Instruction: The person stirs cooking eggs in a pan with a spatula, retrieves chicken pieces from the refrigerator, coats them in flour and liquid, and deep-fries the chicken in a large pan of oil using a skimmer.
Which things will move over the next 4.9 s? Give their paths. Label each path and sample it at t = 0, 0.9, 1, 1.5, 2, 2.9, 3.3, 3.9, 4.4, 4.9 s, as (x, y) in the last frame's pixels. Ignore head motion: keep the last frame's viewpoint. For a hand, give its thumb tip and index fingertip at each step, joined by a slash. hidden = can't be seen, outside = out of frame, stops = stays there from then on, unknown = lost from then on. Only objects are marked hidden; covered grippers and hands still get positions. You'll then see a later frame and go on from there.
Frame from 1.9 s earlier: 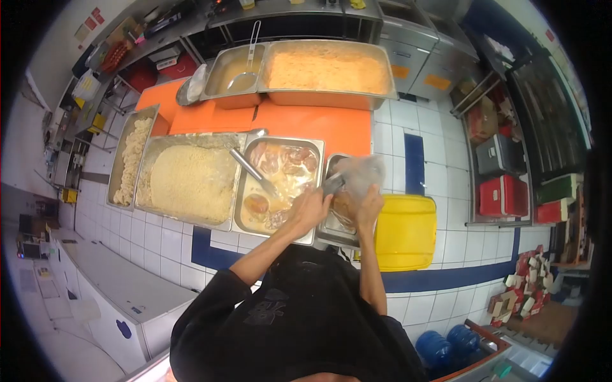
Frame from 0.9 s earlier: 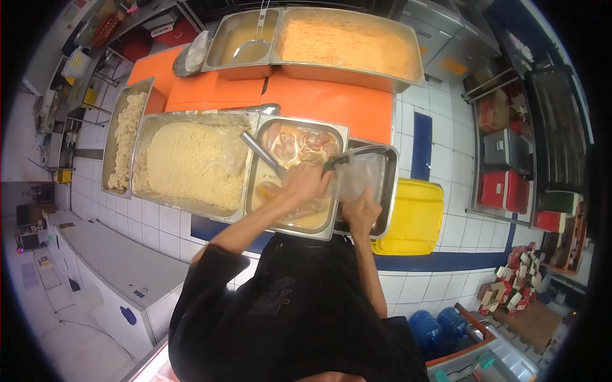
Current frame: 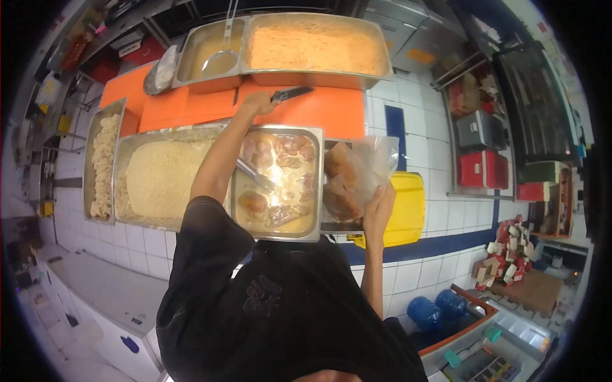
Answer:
clear plastic bag of marinated chicken: (352, 194) (357, 198) (357, 200) (380, 214) (322, 204) (255, 198) (263, 189) (267, 205) (387, 196) (387, 149)
clear plastic bag of marinated chicken: (352, 160) (356, 159) (356, 159) (356, 159) (356, 159) (356, 159) (356, 159) (356, 159) (356, 159) (361, 170)
left hand: (279, 102)/(268, 103) (368, 203)/(372, 192) (366, 206)/(370, 197) (380, 197)/(377, 195) (269, 214)/(268, 214) (203, 182)/(218, 173) (230, 160)/(226, 183) (257, 193)/(249, 211) (383, 216)/(384, 211) (382, 159)/(381, 154)
right hand: (380, 187)/(382, 181) (392, 180)/(385, 188) (385, 180)/(381, 190) (396, 135)/(387, 148) (393, 89)/(377, 76) (303, 221)/(296, 210) (292, 217)/(281, 211) (298, 214)/(283, 210) (392, 188)/(384, 183) (394, 138)/(386, 136)

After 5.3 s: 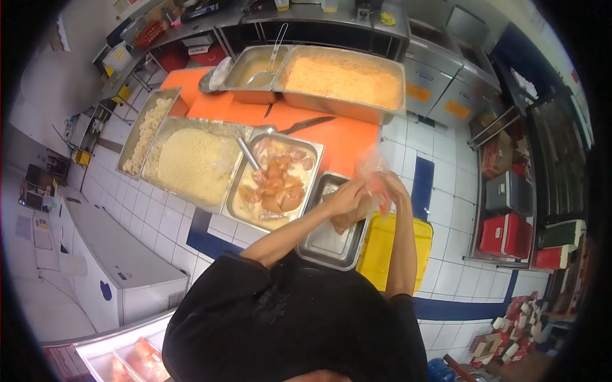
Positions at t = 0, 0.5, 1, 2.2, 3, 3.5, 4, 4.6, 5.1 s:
clear plastic bag of marinated chicken: (380, 189) (356, 179) (348, 174) (256, 207) (448, 343) (452, 343) hidden hidden hidden
clear plastic bag of marinated chicken: (352, 210) (341, 214) (315, 195) (253, 171) (451, 315) (454, 313) hidden hidden hidden
yellow trash bin lid: (394, 254) (394, 254) (394, 254) (394, 254) (397, 252) (387, 253) (391, 254) (406, 256) (406, 256)
metal whisk: (251, 157) (251, 157) (251, 157) (251, 157) (251, 157) (251, 157) (251, 157) (251, 153) (264, 149)
left hand: (363, 191)/(363, 188) (351, 192)/(348, 196) (264, 180)/(267, 175) (214, 132)/(219, 146) (416, 279)/(413, 273) (438, 269)/(434, 268) (428, 275)/(429, 266) (247, 130)/(242, 133) (260, 128)/(260, 140)
right hand: (375, 171)/(373, 168) (357, 155)/(354, 159) (359, 120)/(350, 117) (280, 198)/(279, 195) (459, 339)/(458, 333) (468, 337)/(466, 332) (433, 273)/(425, 268) (391, 275)/(390, 274) (362, 226)/(366, 228)

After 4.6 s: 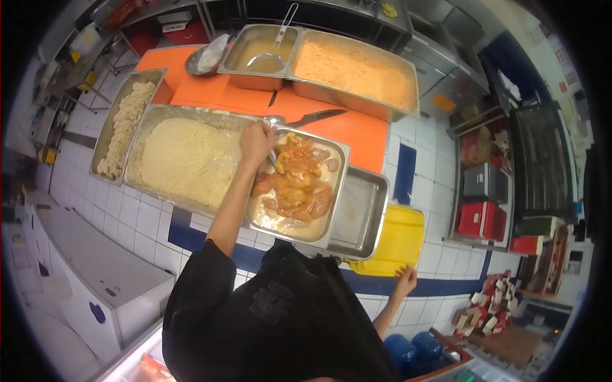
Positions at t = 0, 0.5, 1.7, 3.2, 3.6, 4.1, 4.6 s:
metal whisk: (271, 153) (289, 149) (339, 198) (339, 143) (366, 186) (327, 206) (297, 206)
shallow steel tray: (358, 212) (358, 213) (376, 235) (400, 252) (398, 257) (380, 273) (333, 311)
left hand: (272, 127)/(264, 131) (293, 129)/(289, 140) (294, 137)/(292, 170) (268, 98)/(273, 130) (324, 123)/(316, 147) (317, 164)/(309, 184) (292, 159)/(285, 174)
right hand: (410, 268)/(407, 267) (385, 226)/(386, 227) (398, 247)/(396, 246) (422, 267)/(421, 266) (421, 276)/(419, 274) (399, 296)/(399, 293) (341, 342)/(339, 341)

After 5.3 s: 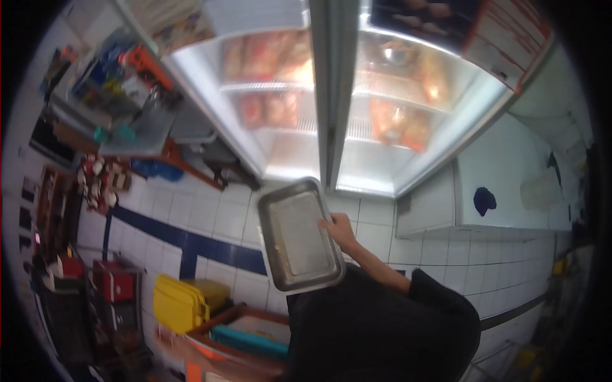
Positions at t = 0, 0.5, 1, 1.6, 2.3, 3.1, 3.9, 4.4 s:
shallow steel tray: (300, 236) (329, 228) (272, 231) (387, 200) (377, 188) (181, 309) (206, 320) (179, 350)
glass refrigerator door with chicken posters: (421, 105) (432, 73) (474, 103) (561, 194) (561, 194) (561, 194) hidden hidden
yellowish plastic bag of raw chicken: (433, 78) (433, 78) (433, 78) (428, 77) (364, 156) (177, 307) (213, 324) (185, 356)
left hand: (166, 312)/(158, 309) (352, 94)/(350, 90) (367, 233)/(370, 228) (438, 74)/(423, 67) (355, 127)/(357, 123) (145, 319)/(145, 315) (204, 336)/(200, 336) (176, 371)/(176, 369)
right hand: (320, 222)/(322, 225) (357, 233)/(357, 231) (304, 219)/(307, 217) (406, 218)/(407, 216) (405, 198)/(404, 194) (187, 291)/(184, 290) (193, 305)/(191, 306) (163, 339)/(163, 341)

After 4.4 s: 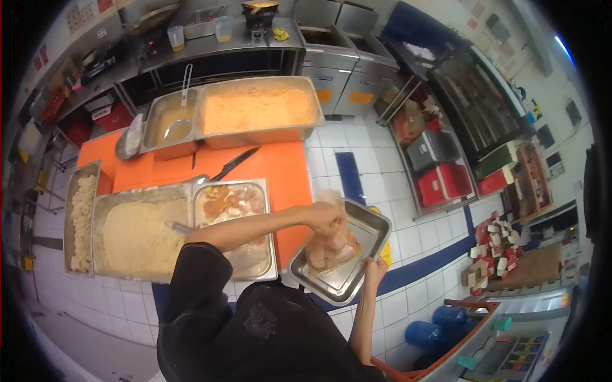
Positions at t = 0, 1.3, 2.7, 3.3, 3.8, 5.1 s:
shallow steel tray: (340, 252) (365, 301) outside hidden hidden outside
yellowish plastic bag of raw chicken: (331, 241) (369, 281) outside hidden hidden hidden
left hand: (334, 229)/(336, 226) (353, 279)/(354, 272) outside unknown
right hand: (366, 260)/(365, 253) (369, 332)/(373, 329) unknown

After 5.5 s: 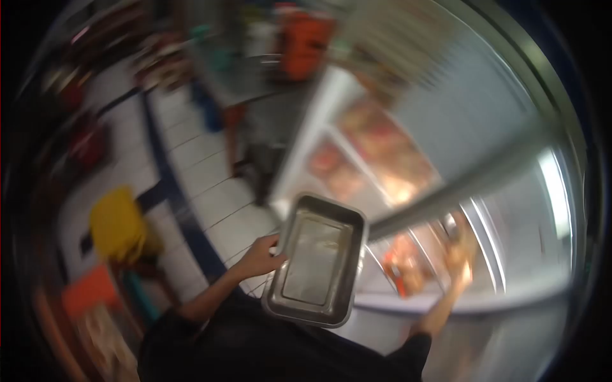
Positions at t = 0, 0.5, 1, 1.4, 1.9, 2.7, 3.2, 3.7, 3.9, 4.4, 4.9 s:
shallow steel tray: (315, 260) (117, 243) (91, 295) stops
flour-coated raw chicken piece: hidden hidden hidden hidden hidden hidden hidden (61, 338) (72, 343) hidden hidden
left hand: (285, 253)/(290, 240) (108, 271)/(96, 273) (91, 311)/(83, 312) (97, 316)/(97, 320) (95, 171)/(96, 172) (66, 202)/(69, 201) unknown
right hand: (465, 254)/(470, 250) (236, 247)/(238, 249) (139, 132)/(144, 134) (157, 133)/(162, 135) (131, 118)/(134, 120) (49, 168)/(49, 169) (36, 221)/(37, 221) unknown

